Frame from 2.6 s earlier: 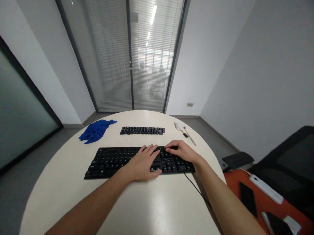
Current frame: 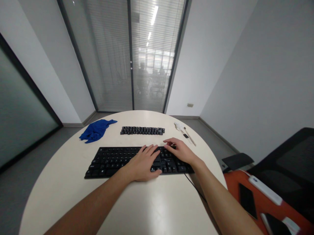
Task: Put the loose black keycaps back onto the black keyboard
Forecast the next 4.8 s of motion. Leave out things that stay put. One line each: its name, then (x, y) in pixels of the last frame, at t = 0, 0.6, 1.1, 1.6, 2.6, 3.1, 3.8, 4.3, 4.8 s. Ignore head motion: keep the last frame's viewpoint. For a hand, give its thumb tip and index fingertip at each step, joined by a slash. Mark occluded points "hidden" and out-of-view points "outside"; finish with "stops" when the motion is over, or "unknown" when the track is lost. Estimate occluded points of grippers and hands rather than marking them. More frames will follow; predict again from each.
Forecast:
black keycap: hidden hidden (161, 133) (163, 132) (163, 148) (162, 149) (162, 150) (162, 149) hidden
right hand: (165, 147)/(163, 143) (163, 149)/(164, 146) (167, 141)/(167, 141) (165, 134)/(164, 130) (164, 150)/(164, 148) (163, 151)/(162, 149) (164, 153)/(162, 150) (162, 147)/(161, 147) (161, 148)/(161, 148)

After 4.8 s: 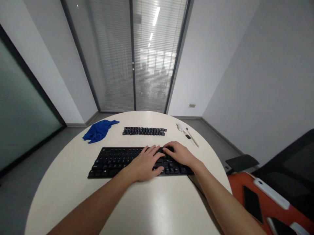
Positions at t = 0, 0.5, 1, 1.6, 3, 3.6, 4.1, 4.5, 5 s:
black keycap: (165, 130) (165, 130) (165, 130) (165, 130) (171, 141) (172, 146) stops
right hand: (163, 148)/(163, 148) (163, 149)/(163, 149) (163, 150)/(163, 148) (169, 138)/(168, 140) (173, 142)/(171, 143) (173, 148)/(171, 147) stops

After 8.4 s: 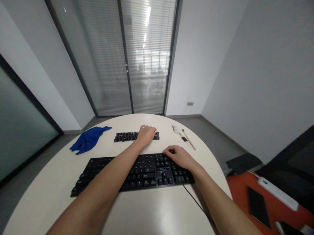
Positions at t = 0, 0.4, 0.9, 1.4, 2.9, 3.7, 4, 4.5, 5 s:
black keycap: (158, 133) (158, 132) (160, 127) (160, 151) (162, 153) hidden hidden hidden hidden
left hand: (156, 132)/(156, 132) (158, 131)/(160, 132) (160, 129)/(161, 128) (158, 149)/(160, 147) (161, 153)/(164, 154) (161, 153)/(160, 151) (161, 153)/(160, 152) (158, 137)/(159, 139) (155, 129)/(156, 130)

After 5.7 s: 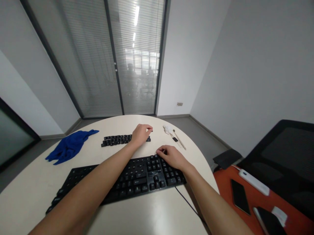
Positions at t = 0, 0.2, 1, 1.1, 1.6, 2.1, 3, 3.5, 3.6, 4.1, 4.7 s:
black keyboard: (124, 180) (124, 180) (124, 180) (124, 180) (124, 180) (124, 180) (123, 182) (146, 176) (150, 176) (148, 171) (148, 171)
black keycap: (151, 130) (148, 141) (148, 158) (148, 158) (148, 159) hidden hidden hidden hidden hidden hidden
left hand: (151, 129)/(152, 130) (148, 140)/(149, 140) (148, 156)/(149, 157) (147, 156)/(150, 157) (147, 155)/(149, 158) (148, 155)/(147, 158) (135, 151)/(137, 147) (135, 162)/(135, 155) (138, 175)/(140, 160) (136, 193)/(140, 166) (133, 184)/(136, 161)
right hand: (157, 151)/(156, 153) (157, 151)/(157, 153) (151, 157)/(149, 158) (150, 158)/(149, 158) (150, 158)/(148, 158) (153, 154)/(153, 156) (144, 172)/(141, 161) (162, 169)/(158, 158) (166, 168)/(162, 157) (160, 154)/(161, 156) (150, 142)/(150, 140)

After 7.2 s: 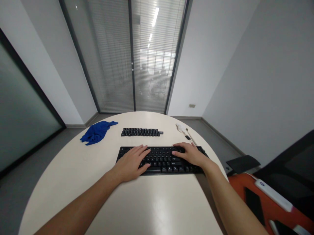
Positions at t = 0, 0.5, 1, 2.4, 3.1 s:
black keycap: hidden hidden (158, 135) (161, 140) (170, 154)
right hand: (173, 152)/(173, 147) (172, 152)/(173, 147) (172, 153)/(174, 148) (163, 139)/(165, 139) (172, 155)/(171, 154)

